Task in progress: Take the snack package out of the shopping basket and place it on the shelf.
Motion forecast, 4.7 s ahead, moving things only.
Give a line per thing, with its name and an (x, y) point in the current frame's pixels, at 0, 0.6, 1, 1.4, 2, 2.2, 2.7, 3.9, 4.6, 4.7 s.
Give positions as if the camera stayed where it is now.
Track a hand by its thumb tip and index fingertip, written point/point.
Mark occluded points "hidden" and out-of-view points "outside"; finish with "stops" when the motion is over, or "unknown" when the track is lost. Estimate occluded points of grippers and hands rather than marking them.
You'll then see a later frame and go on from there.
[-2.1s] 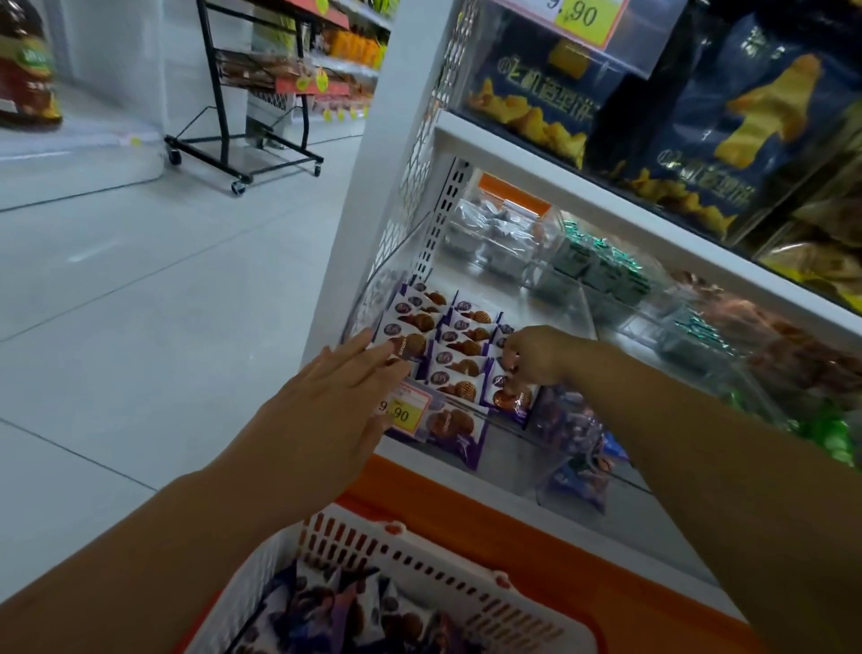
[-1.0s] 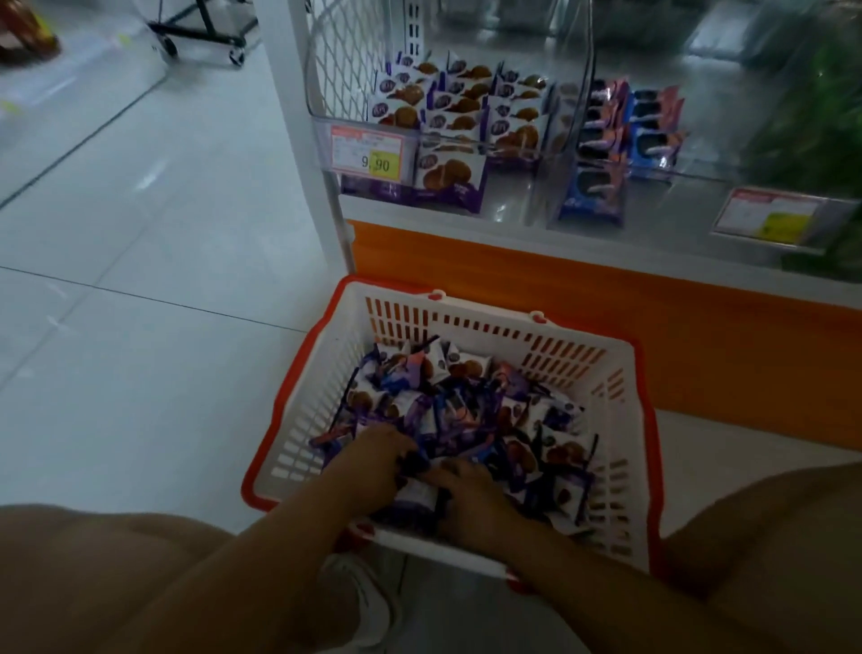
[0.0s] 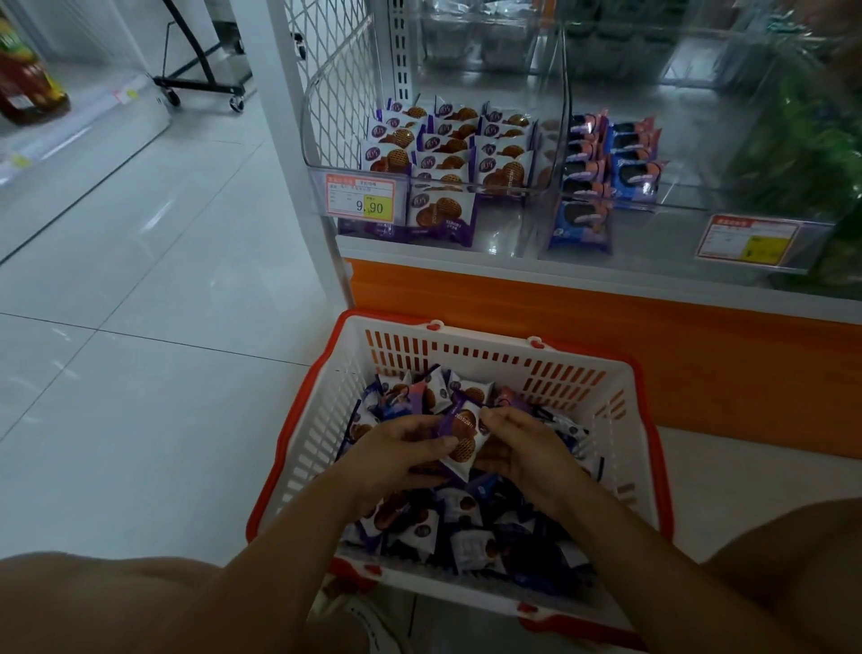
purple and white cookie packet: (463, 438) (453, 423) (485, 248) (498, 167) (495, 189) stops
purple and white cookie packet: hidden hidden hidden hidden hidden hidden hidden (448, 406) (498, 192) (497, 213)
left hand: (451, 442)/(454, 423) (446, 416)/(446, 401) (427, 256)/(435, 222) (381, 224)/(369, 144) (374, 239)/(371, 169) (392, 309)/(399, 272) (379, 512)/(369, 493) (451, 411)/(456, 392) (380, 223)/(365, 139) (377, 222)/(366, 139)
right hand: (482, 404)/(464, 418) (462, 427)/(452, 414) (488, 229)/(493, 210) (491, 162)/(502, 144) (461, 148)/(461, 123) (458, 199)/(448, 179) (459, 492)/(460, 479) (453, 403)/(454, 387) (501, 181)/(506, 166) (505, 196)/(509, 188)

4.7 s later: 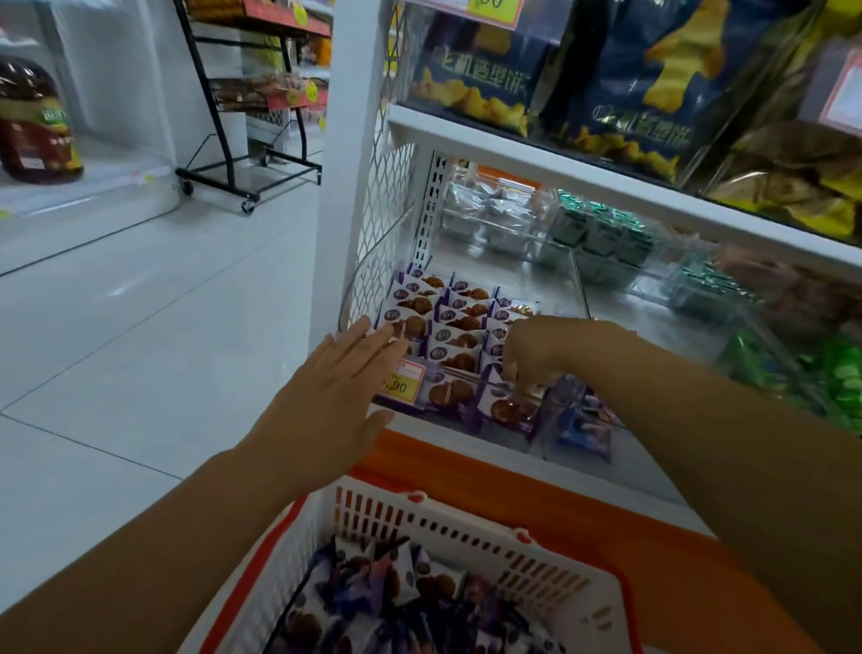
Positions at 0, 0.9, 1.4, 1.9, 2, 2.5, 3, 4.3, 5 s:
blue and pink cookie packet: hidden hidden hidden hidden hidden outside outside outside (706, 492)
left hand: (399, 402)/(408, 325) (397, 405)/(410, 330) (395, 404)/(405, 328) (440, 619)/(462, 577) outside outside outside outside (649, 472)/(654, 450)
right hand: (517, 388)/(519, 377) (482, 397)/(490, 372) (472, 397)/(478, 374) (502, 584)/(495, 591) outside outside outside outside/(470, 644) (683, 484)/(671, 493)

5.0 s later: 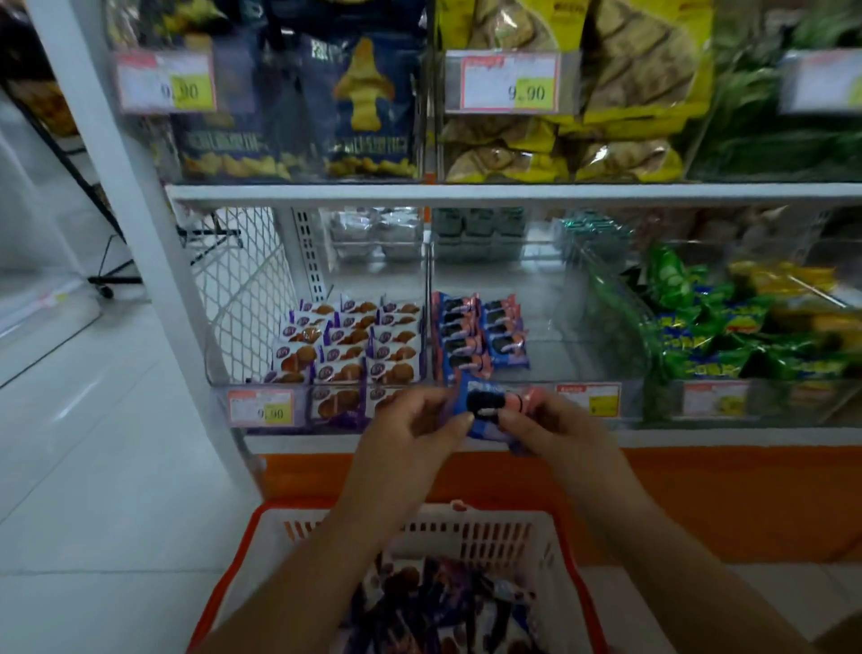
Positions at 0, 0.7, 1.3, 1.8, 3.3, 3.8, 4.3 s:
blue and pink cookie packet: (490, 409) (509, 359) stops
blue and pink cookie packet: hidden hidden hidden hidden (396, 564) (502, 334) (520, 383)
left hand: (467, 409)/(467, 390) (434, 364)/(432, 309) (429, 389)/(428, 332) (342, 625)/(346, 605) (383, 579)/(389, 559) (406, 416)/(405, 360) (410, 430)/(399, 369)
right hand: (502, 409)/(500, 419) (516, 364)/(526, 359) (474, 268)/(487, 268) (433, 586)/(431, 583) (401, 597)/(398, 563) (505, 347)/(512, 322) (522, 383)/(523, 374)

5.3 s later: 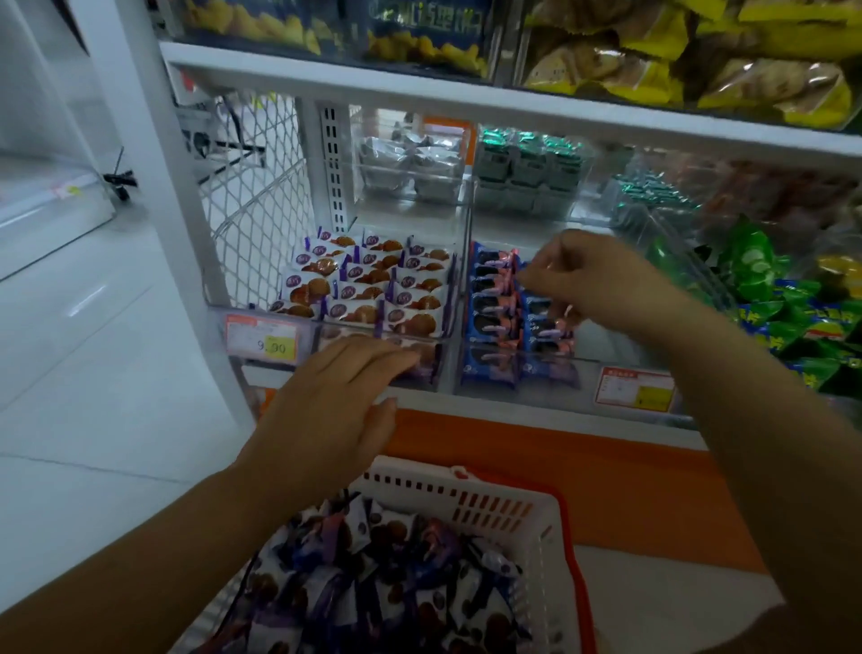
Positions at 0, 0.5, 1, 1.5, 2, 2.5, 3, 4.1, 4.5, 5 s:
blue and pink cookie packet: hidden (321, 539) (301, 575) (368, 531) (424, 489) (561, 361) (549, 376) (544, 381) stops
blue and pink cookie packet: hidden hidden hidden hidden hidden hidden hidden (413, 574) (394, 559) (413, 538)
left hand: (394, 409)/(409, 363) (307, 603)/(304, 532) (294, 571)/(296, 573) (355, 538)/(359, 519) (416, 479)/(424, 451) (415, 408)/(411, 318) (415, 408)/(419, 336) (360, 651)/(369, 584) (391, 573)/(384, 535) (390, 544)/(399, 528)
right hand: (506, 297)/(516, 295) (361, 552)/(346, 527) (317, 582)/(320, 547) (372, 536)/(381, 512) (432, 485)/(429, 456) (571, 369)/(565, 351) (552, 381)/(560, 366) (426, 584)/(428, 520) (392, 591)/(414, 577) (414, 552)/(410, 535)

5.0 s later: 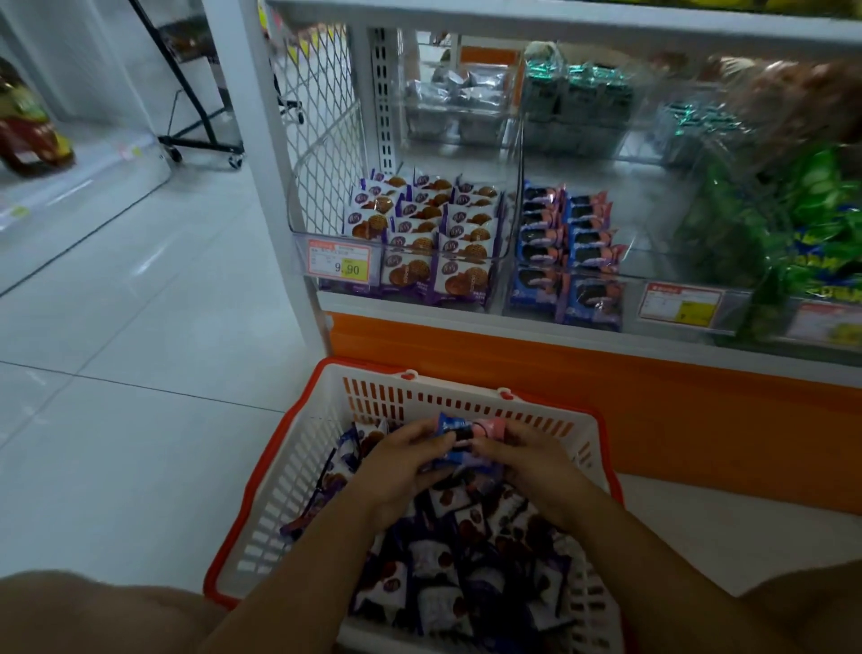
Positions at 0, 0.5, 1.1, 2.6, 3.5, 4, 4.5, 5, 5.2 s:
blue and pink cookie packet: (469, 438) (519, 362) (647, 199) (635, 213) stops
purple and white cookie packet: hidden hidden hidden hidden (449, 458) (445, 463) (433, 434) (423, 177) (418, 146)
left hand: (452, 437)/(459, 426) (510, 351)/(509, 320) (540, 200)/(539, 140) (405, 526)/(408, 483) (432, 471)/(442, 464) (436, 457)/(438, 435) (414, 430)/(420, 424) (350, 262)/(340, 203) (336, 255)/(336, 210)
right hand: (473, 443)/(468, 432) (519, 352)/(517, 340) (642, 188)/(659, 186) (493, 494)/(476, 475) (463, 437)/(445, 445) (464, 420)/(438, 441) (449, 427)/(443, 419) (414, 158)/(434, 149) (400, 134)/(427, 131)

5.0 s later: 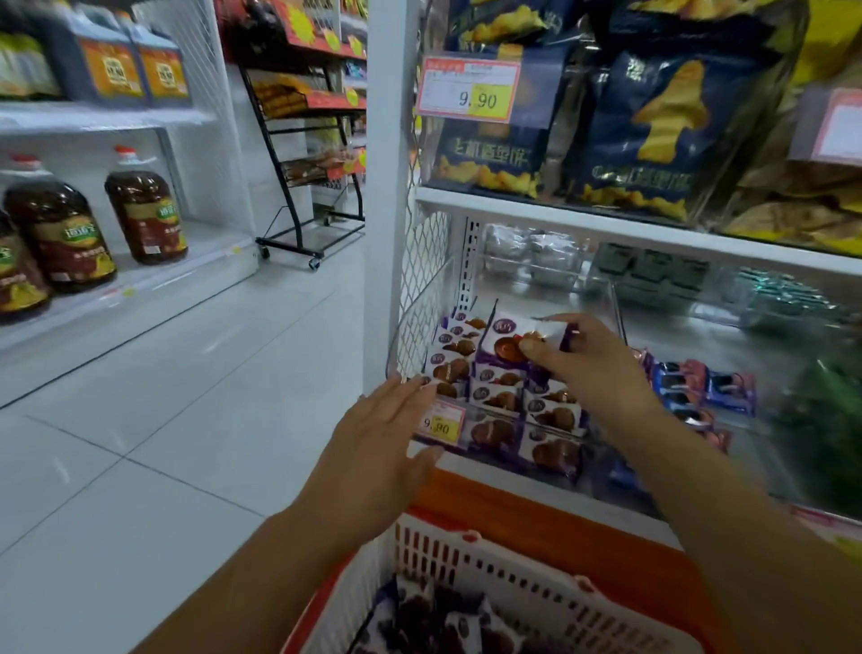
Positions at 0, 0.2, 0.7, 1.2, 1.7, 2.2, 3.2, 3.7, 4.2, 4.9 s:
purple and white cookie packet: (520, 340) (504, 296) (469, 308) (466, 300) stops
purple and white cookie packet: hidden hidden hidden hidden outside outside (517, 558) (479, 307) (462, 317) (469, 322)
left hand: (450, 430)/(447, 367) (432, 415)/(435, 365) (430, 408)/(438, 357) (479, 519)/(494, 493) outside outside (499, 535)/(502, 504) (424, 396)/(433, 365) (424, 404)/(431, 369) outside/(474, 624)
right hand: (520, 329)/(537, 319) (494, 289)/(517, 286) (460, 302)/(489, 303) (542, 406)/(534, 397) outside outside (531, 548)/(520, 532) (478, 303)/(496, 303) (465, 300)/(492, 296) outside

